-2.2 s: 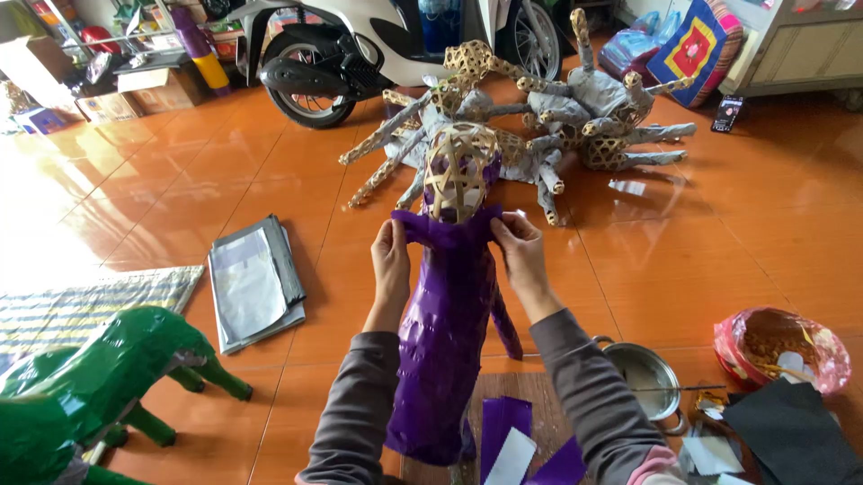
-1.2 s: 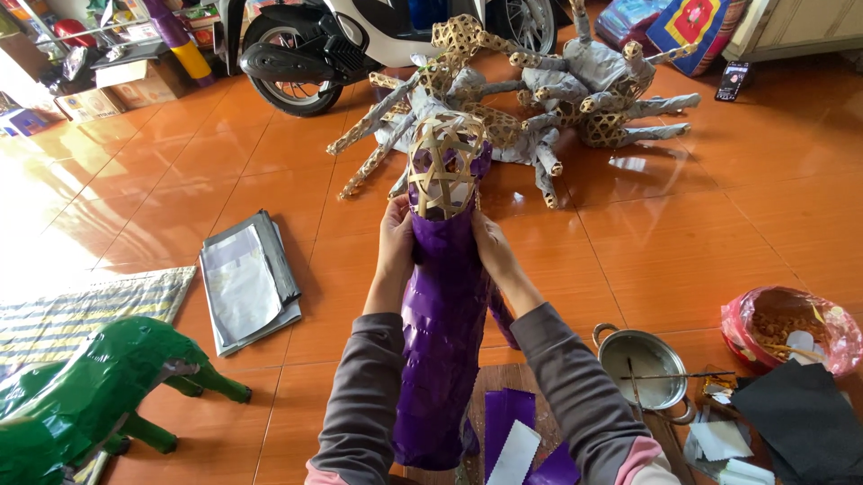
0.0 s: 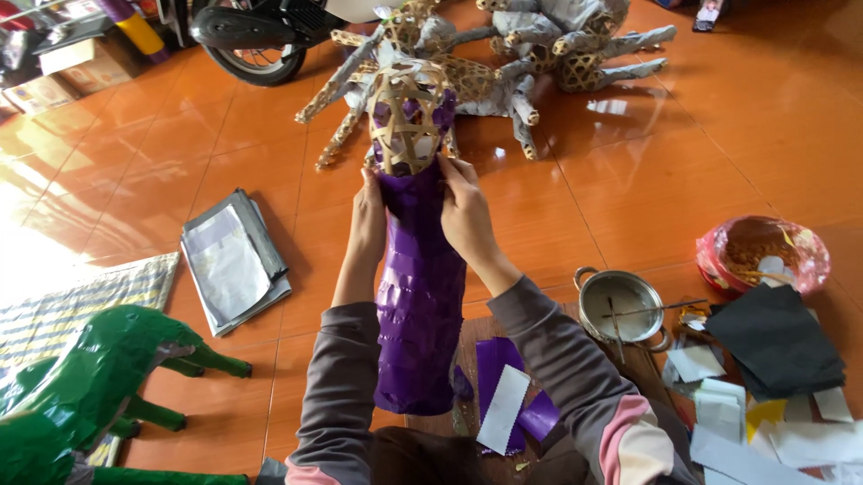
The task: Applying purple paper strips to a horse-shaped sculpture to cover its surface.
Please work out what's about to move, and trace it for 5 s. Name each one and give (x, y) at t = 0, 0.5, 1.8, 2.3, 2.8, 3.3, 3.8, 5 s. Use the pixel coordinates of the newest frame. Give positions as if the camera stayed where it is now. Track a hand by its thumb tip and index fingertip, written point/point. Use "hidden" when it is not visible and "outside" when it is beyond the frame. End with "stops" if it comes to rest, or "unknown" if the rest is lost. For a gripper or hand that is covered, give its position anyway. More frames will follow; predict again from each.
purple paper strip with white back: (503, 408) (503, 408) (507, 393) (496, 395) (490, 393) stops
thin glue brush: (615, 327) (615, 327) (615, 327) (613, 311) (590, 319) (509, 366) (501, 385) (501, 377)
left hand: (363, 163)/(406, 182) (373, 165)/(408, 163) (478, 406)/(485, 423) (495, 418)/(490, 405) (496, 416)/(488, 404) (490, 410)/(489, 411) (492, 422)/(487, 416) (493, 419)/(486, 414)
right hand: (452, 184)/(437, 153) (458, 181)/(451, 150) (499, 429)/(497, 425) (612, 337)/(616, 336) (598, 355)/(604, 345) (550, 403)/(543, 396) (535, 420)/(528, 407) (535, 410)/(529, 401)

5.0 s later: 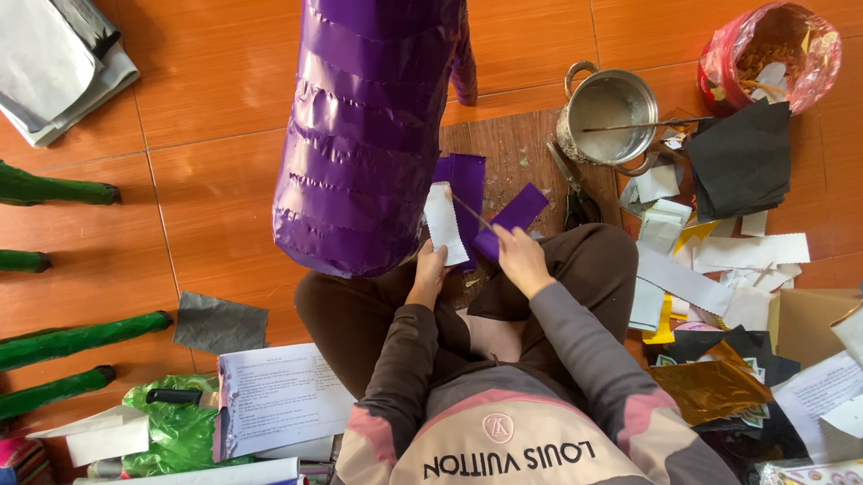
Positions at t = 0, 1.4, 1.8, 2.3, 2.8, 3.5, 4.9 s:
purple paper strip with white back: (444, 224) (485, 200) (486, 185) (483, 197) (518, 204) (432, 69) outside
thin glue brush: (471, 212) (516, 267) (539, 244) (602, 189) (627, 148) stops
left hand: (446, 243)/(436, 236) (469, 197)/(470, 187) (477, 191)/(473, 174) (475, 203)/(467, 188) (487, 207)/(505, 214) (335, 114)/(339, 96) outside
right hand: (498, 240)/(492, 230) (550, 309)/(540, 290) (575, 297)/(568, 277) (622, 221)/(620, 208) (546, 226)/(548, 226) outside outside

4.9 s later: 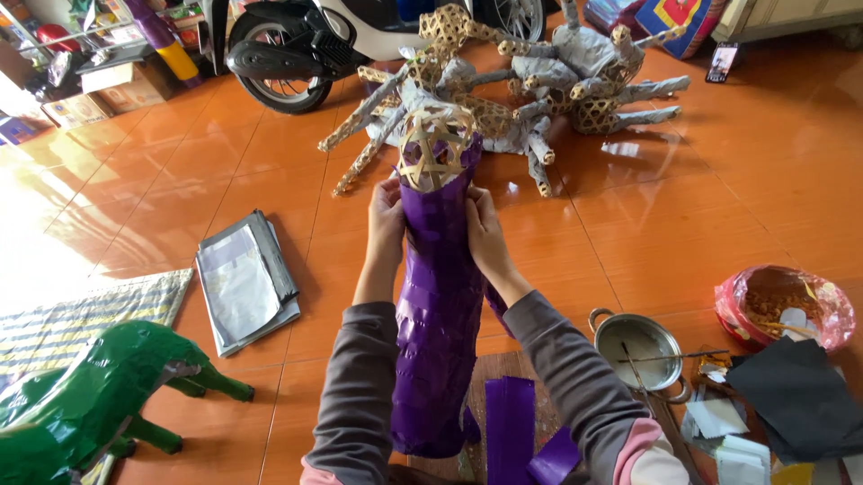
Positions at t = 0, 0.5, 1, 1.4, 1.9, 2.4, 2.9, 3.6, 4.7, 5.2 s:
purple paper strip with white back: (556, 455) (556, 455) (556, 455) (556, 455) (556, 455) (560, 440) (587, 416) (628, 422) stops
stack of purple paper strips: (510, 428) (510, 428) (510, 428) (510, 428) (510, 428) (507, 426) (512, 436) (510, 436) (555, 444) (571, 444)
left hand: (414, 198)/(405, 181) (395, 194)/(400, 166) (379, 177)/(389, 150) (371, 208)/(408, 180) (361, 226)/(378, 209) outside/(503, 482) (502, 480)/(488, 469) (510, 478)/(497, 465) (548, 465)/(540, 443) (539, 461)/(537, 456)
right hand: (468, 199)/(460, 194) (469, 173)/(480, 155) (475, 158)/(486, 146) (483, 218)/(487, 192) (507, 250)/(507, 235) (533, 484)/(536, 471) (595, 416)/(598, 412) (670, 432)/(678, 421) (564, 420)/(564, 411) (627, 396)/(632, 390)

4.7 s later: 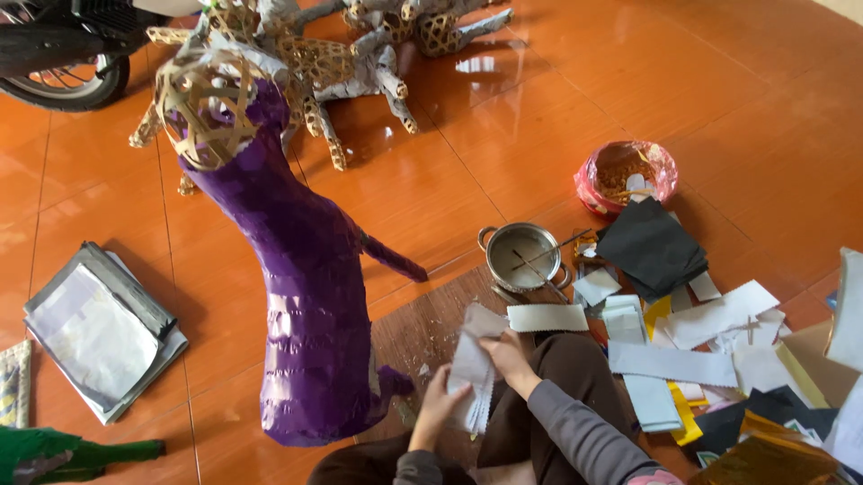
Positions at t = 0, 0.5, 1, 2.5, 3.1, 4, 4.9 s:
stack of purple paper strips: (473, 366) (493, 356) (486, 368) (476, 360) (480, 352) stops
purple paper strip with white back: hidden hidden (475, 347) (436, 392) (439, 370) stops
thin glue brush: (537, 273) (532, 267) (521, 286) (462, 292) (447, 340) (422, 348) (428, 351)
left hand: (472, 387)/(463, 369) (472, 383)/(470, 378) (448, 373)/(449, 367) (436, 413)/(432, 397) (445, 403)/(440, 392) (455, 408)/(447, 397) (452, 409)/(444, 398)
right hand: (476, 342)/(475, 334) (523, 299)/(526, 292) (535, 312)/(533, 292) (470, 327)/(468, 328) (476, 362)/(472, 360) (453, 365)/(440, 356) (473, 373)/(450, 365)

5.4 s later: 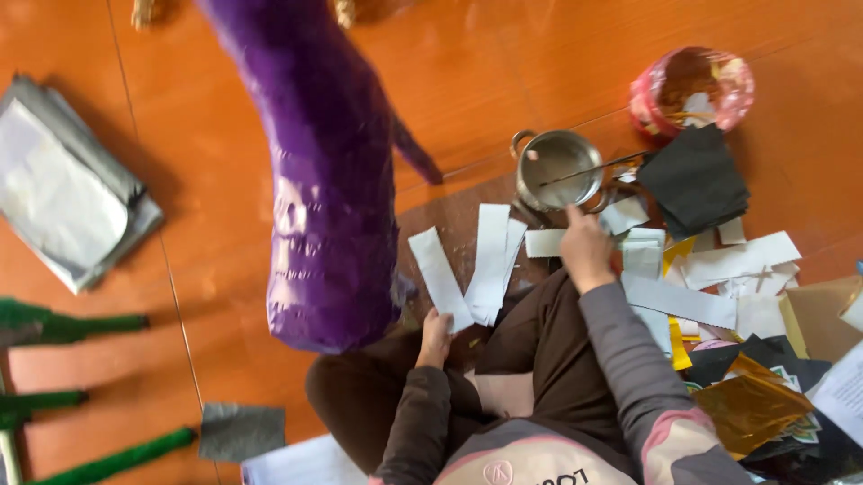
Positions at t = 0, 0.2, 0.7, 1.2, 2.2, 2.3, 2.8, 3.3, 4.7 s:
purple paper strip with white back: (440, 279) (438, 278) (436, 275) (441, 278) (439, 276) (449, 281) (477, 265) (459, 252) outside
thin glue brush: (552, 185) (556, 195) (532, 199) (467, 277) (560, 223) (571, 217) (577, 202) stops
left hand: (453, 311)/(446, 300) (452, 310)/(443, 298) (446, 304)/(441, 295) (449, 308)/(443, 300) (438, 291)/(444, 283) (443, 284)/(447, 276) (458, 276)/(466, 263) (444, 290)/(443, 293) outside
right hand: (579, 225)/(569, 208) (578, 213)/(569, 209) (536, 236)/(528, 230) (500, 292)/(485, 288) (578, 306)/(566, 297) (599, 258)/(592, 243) (510, 282)/(510, 280) (492, 288)/(487, 278) outside/(314, 1)

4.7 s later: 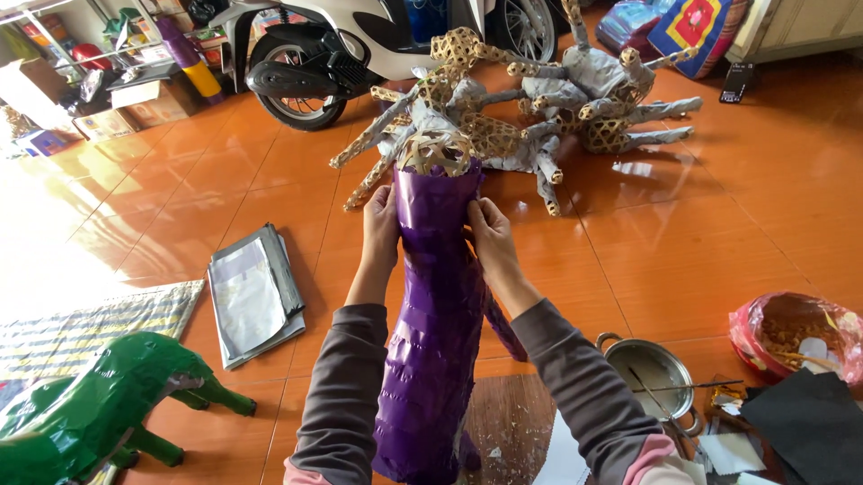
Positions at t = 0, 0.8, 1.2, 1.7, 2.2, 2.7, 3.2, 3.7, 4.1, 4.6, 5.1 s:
purple horse sculpture: (437, 310) (437, 310) (437, 310) (437, 310) (437, 310) (437, 310) (437, 310) (448, 295) (498, 246) (461, 266) (438, 284)
left hand: (396, 182)/(404, 199) (397, 210)/(392, 191) (389, 162)/(415, 165) (374, 164)/(407, 171) (384, 181)/(424, 195) (383, 187)/(421, 194) (313, 374)/(322, 389) (481, 476)/(484, 459) (392, 391)/(384, 372) (463, 417)/(455, 392) (438, 415)/(426, 393)
right hand: (470, 202)/(461, 217) (465, 216)/(475, 208) (477, 191)/(493, 168) (502, 202)/(497, 188) (473, 222)/(474, 176) (479, 223)/(478, 172) (505, 319)/(506, 292) (480, 324)/(473, 308) (497, 343)/(512, 343) (438, 397)/(461, 355) (502, 390)/(509, 358)

